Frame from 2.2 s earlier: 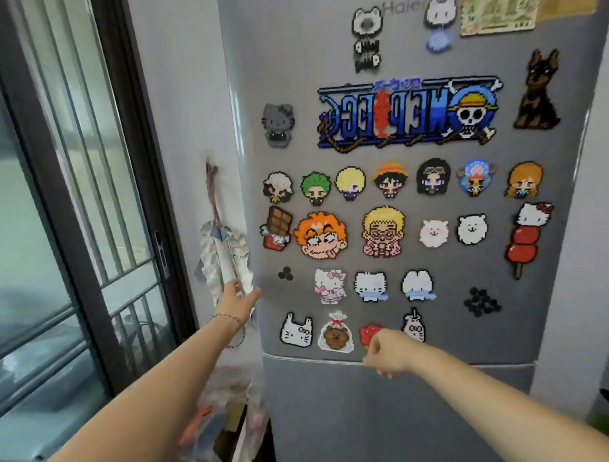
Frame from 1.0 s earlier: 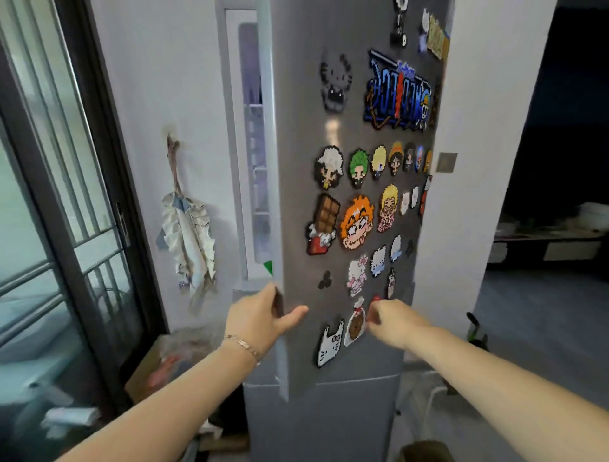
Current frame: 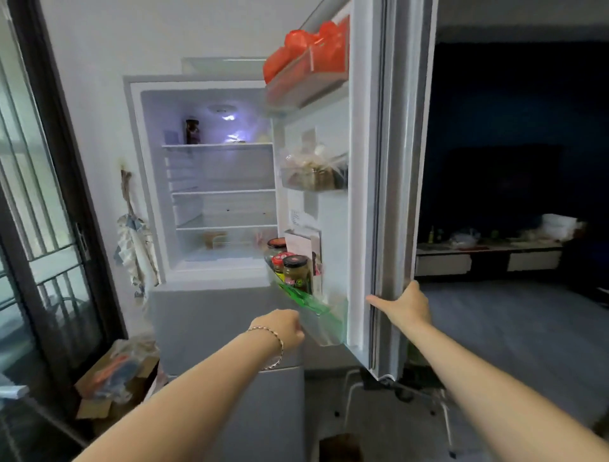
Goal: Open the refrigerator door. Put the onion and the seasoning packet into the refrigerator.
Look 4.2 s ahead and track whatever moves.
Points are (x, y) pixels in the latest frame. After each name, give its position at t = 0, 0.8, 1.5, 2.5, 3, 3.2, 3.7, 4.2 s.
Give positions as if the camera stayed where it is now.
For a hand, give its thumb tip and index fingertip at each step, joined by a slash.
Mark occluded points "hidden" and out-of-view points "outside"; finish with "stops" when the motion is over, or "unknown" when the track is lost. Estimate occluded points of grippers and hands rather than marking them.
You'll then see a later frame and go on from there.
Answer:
gray upper refrigerator door: (338, 191) (302, 187) stops
left hand: (299, 326)/(295, 325) (263, 323)/(261, 324) outside unknown
right hand: (367, 295)/(402, 287) (328, 327)/(343, 331) outside unknown

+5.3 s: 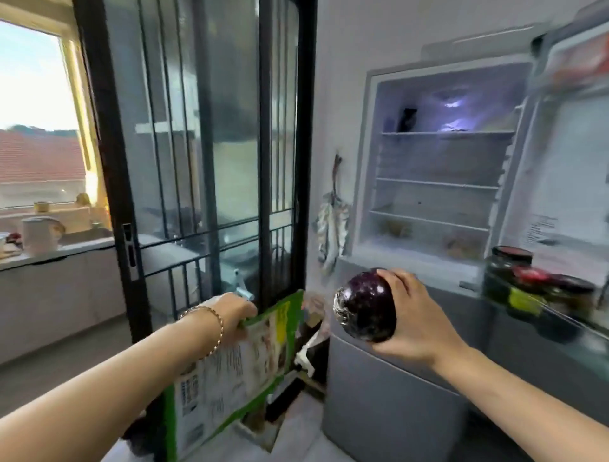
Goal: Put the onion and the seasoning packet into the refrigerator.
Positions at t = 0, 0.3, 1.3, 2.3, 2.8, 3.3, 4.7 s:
plastic-wrapped purple onion: (366, 306) (400, 252) (408, 202) (408, 199) stops
large green and yellow seasoning packet: (233, 376) (301, 285) (380, 236) (375, 236) (375, 235) (375, 233) outside
left hand: (246, 329)/(242, 322) (311, 256)/(311, 251) (387, 215)/(385, 214) (384, 219)/(381, 217) (384, 218)/(380, 217) (384, 217)/(381, 216) (547, 282)/(560, 282)
right hand: (365, 340)/(373, 269) (390, 270)/(406, 226) (411, 220)/(410, 193) (398, 203)/(419, 190) (390, 196)/(410, 193) (395, 205)/(412, 200) outside

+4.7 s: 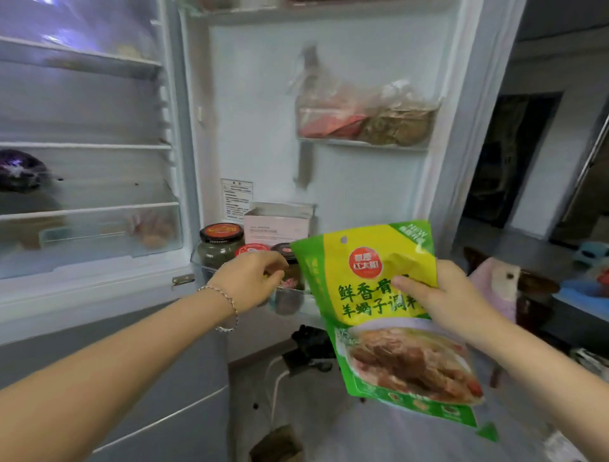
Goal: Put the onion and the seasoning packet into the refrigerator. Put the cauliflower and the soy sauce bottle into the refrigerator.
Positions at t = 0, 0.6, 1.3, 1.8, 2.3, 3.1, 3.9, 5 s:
large green and yellow seasoning packet: (390, 319) (440, 204) (358, 226) (339, 244) (349, 243) (358, 238) stops
small dark green sauce pouch: hidden (361, 262) (408, 262) stops
left hand: (280, 270)/(288, 263) (322, 236)/(311, 235) (299, 237)/(297, 227) (305, 224)/(286, 202) (321, 219)/(305, 213) (223, 266)/(220, 268) unknown
right hand: (371, 272)/(385, 286) (453, 170)/(451, 159) (368, 200)/(361, 208) (354, 228)/(355, 225) (392, 242)/(371, 209) (260, 286)/(250, 284) unknown

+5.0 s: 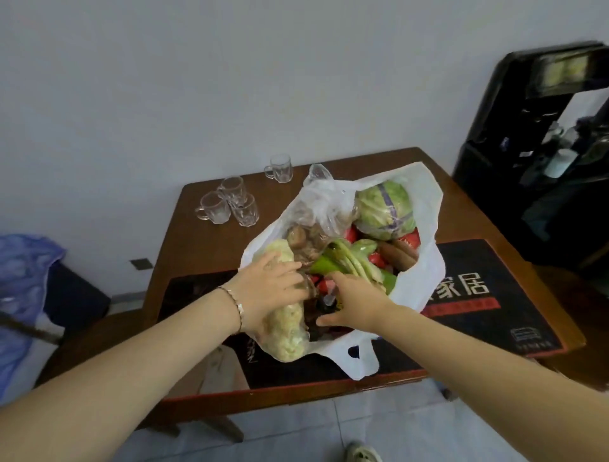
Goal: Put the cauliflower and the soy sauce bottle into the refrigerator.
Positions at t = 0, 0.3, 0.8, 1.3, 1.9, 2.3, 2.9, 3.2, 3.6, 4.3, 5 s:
plastic-wrapped cauliflower: (281, 305) (277, 297) (260, 266) (574, 309) hidden hidden hidden hidden hidden hidden hidden
dark soy sauce bottle: (326, 307) (321, 306) (363, 251) outside hidden hidden hidden hidden hidden hidden hidden
left hand: (269, 332)/(310, 288) (252, 340)/(278, 298) (270, 283)/(266, 261) (603, 358)/(520, 270) unknown
right hand: (315, 318)/(323, 281) (308, 306)/(323, 301) (362, 241)/(373, 233) outside unknown

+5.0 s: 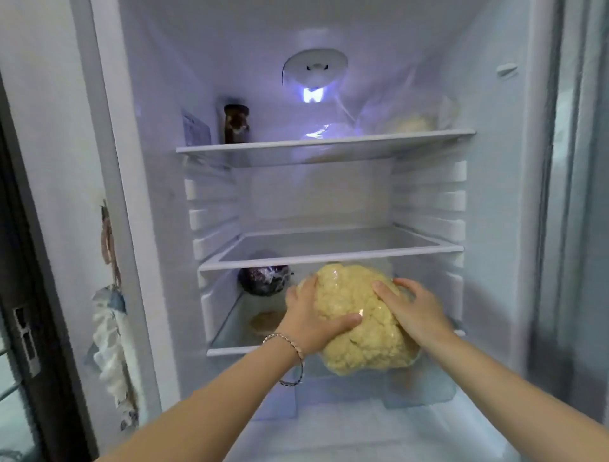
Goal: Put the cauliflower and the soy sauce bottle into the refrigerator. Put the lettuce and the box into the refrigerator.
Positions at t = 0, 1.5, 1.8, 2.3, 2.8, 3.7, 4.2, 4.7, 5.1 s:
plastic-wrapped cauliflower: (362, 318) (364, 281) (370, 276) stops
left hand: (361, 319)/(321, 271) (354, 300)/(335, 270) (326, 306)/(321, 301) outside unknown
right hand: (373, 282)/(386, 278) (375, 298)/(398, 282) (362, 330)/(371, 332) outside unknown

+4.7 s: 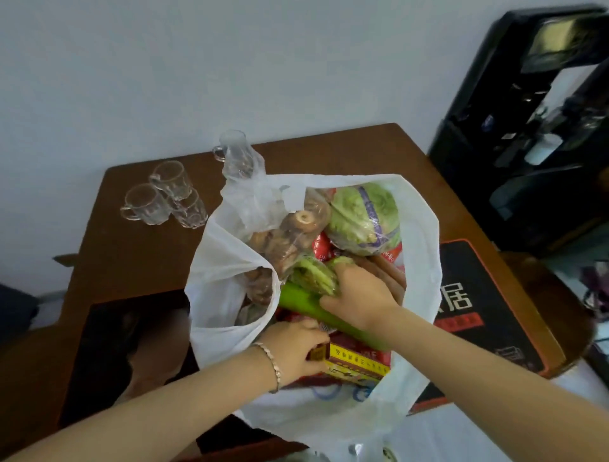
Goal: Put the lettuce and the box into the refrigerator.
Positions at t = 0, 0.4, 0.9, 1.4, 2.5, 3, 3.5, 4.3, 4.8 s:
plastic-wrapped long lettuce: (322, 278) (366, 259) outside hidden hidden hidden hidden hidden hidden
yellow and brown spice box: (350, 363) (308, 311) (414, 242) hidden hidden hidden hidden hidden hidden
left hand: (332, 360)/(329, 337) (308, 284)/(303, 267) (420, 197)/(413, 199) unknown
right hand: (319, 294)/(330, 278) (384, 281)/(393, 270) outside unknown

